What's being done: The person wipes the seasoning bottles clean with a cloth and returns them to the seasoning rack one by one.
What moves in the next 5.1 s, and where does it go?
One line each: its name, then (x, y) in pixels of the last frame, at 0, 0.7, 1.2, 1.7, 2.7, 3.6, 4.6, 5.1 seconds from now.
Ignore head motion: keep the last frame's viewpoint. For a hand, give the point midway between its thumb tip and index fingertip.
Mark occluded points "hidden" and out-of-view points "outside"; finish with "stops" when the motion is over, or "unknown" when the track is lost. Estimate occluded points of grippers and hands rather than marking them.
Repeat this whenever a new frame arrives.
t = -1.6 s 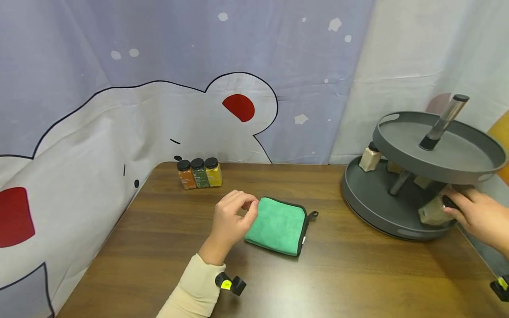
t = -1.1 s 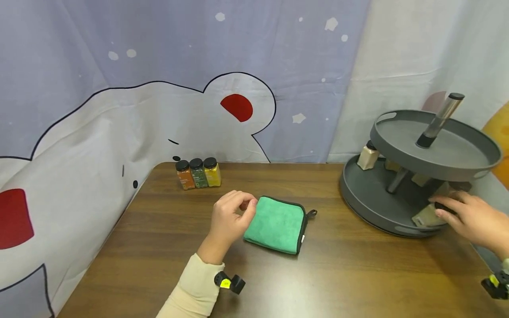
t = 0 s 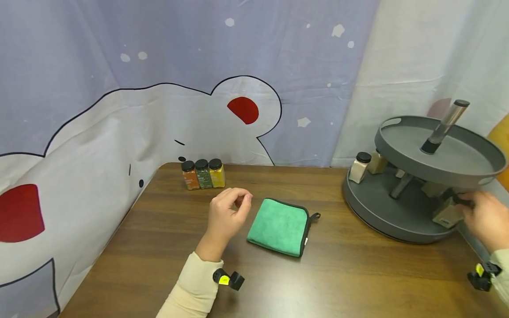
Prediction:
orange seasoning bottle with black cap: (190, 176) (190, 176) (187, 178) (222, 222) (282, 225) (284, 223) stops
green cleaning cloth: (280, 228) (280, 228) (276, 223) (279, 220) (300, 216) stops
left hand: (250, 196) (189, 168) (190, 175) (222, 216) (278, 220) (284, 221) (283, 221) (288, 221)
right hand: (458, 203) (364, 230) (271, 232) (274, 229) (295, 225) (289, 227) stops

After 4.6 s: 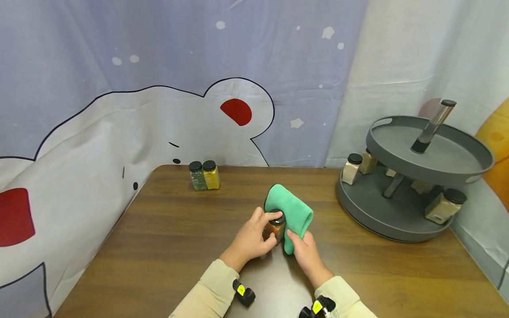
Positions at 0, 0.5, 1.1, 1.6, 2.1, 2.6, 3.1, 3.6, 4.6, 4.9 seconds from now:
orange seasoning bottle with black cap: (276, 226) (277, 226) (277, 226) (276, 227) (274, 223) (274, 223) (278, 220) (262, 204) (251, 224) (260, 215)
green cleaning cloth: (292, 214) (291, 213) (292, 215) (293, 213) (292, 214) (289, 213) (299, 215) (293, 221) (279, 232) (274, 236)
left hand: (276, 222) (281, 222) (280, 221) (276, 222) (278, 220) (277, 219) (280, 221) (265, 206) (259, 222) (269, 209)
right hand: (286, 227) (284, 228) (286, 228) (285, 225) (286, 228) (288, 226) (297, 217) (300, 219) unknown

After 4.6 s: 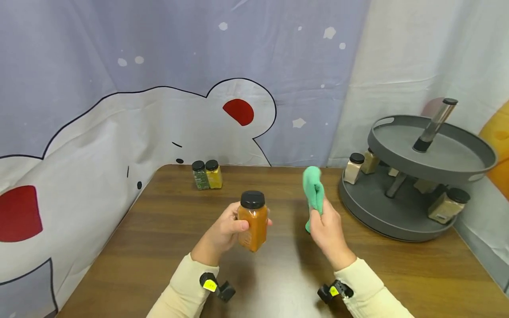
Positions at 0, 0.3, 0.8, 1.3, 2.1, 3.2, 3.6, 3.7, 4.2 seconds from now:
orange seasoning bottle with black cap: (252, 221) (262, 213) (270, 206) (290, 215) (420, 210) (425, 218) (439, 216) stops
green cleaning cloth: (280, 230) (275, 233) (271, 245) stops
left hand: (260, 219) (271, 207) (277, 206) (287, 214) (199, 208) (193, 215) (192, 218) (191, 218) (186, 185)

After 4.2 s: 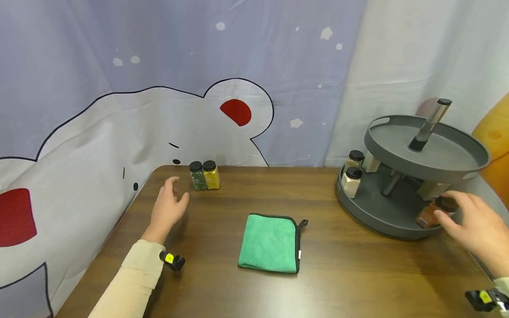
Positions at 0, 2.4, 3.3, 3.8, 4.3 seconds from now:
green herb bottle with black cap: (197, 176) (272, 235) (269, 226) (276, 230) (274, 230)
green cleaning cloth: (270, 243) hidden (285, 223) (292, 220) (290, 220)
left hand: (184, 186) (266, 228) (270, 226) (272, 227) (277, 228)

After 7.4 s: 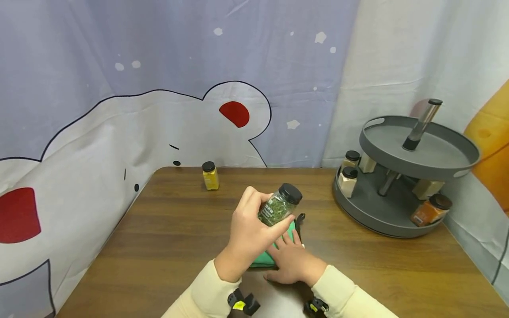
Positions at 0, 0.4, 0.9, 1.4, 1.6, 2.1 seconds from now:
green herb bottle with black cap: (279, 206) (285, 210) (354, 191) (402, 209) stops
left hand: (282, 208) (283, 210) (267, 207) (201, 179) (199, 167) unknown
right hand: (262, 246) (291, 200) (355, 190) (399, 201) (394, 204) unknown

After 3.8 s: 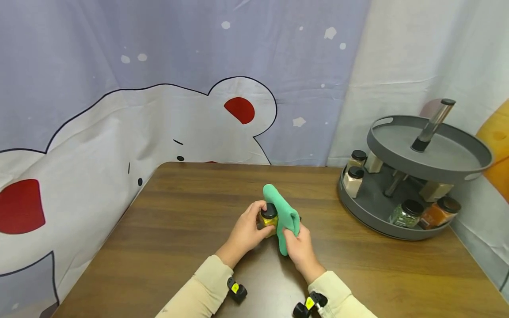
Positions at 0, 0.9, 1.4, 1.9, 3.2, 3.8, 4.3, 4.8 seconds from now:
yellow seasoning bottle with black cap: (270, 219) (271, 225) (272, 218) (273, 225) (275, 224) (275, 219) (268, 204) (255, 199)
green cleaning cloth: (283, 217) (283, 213) (285, 210) (285, 211) (290, 211) (289, 209) (293, 216) (282, 224)
left hand: (269, 217) (270, 221) (273, 217) (274, 221) (276, 220) (277, 218) (268, 201) (257, 198)

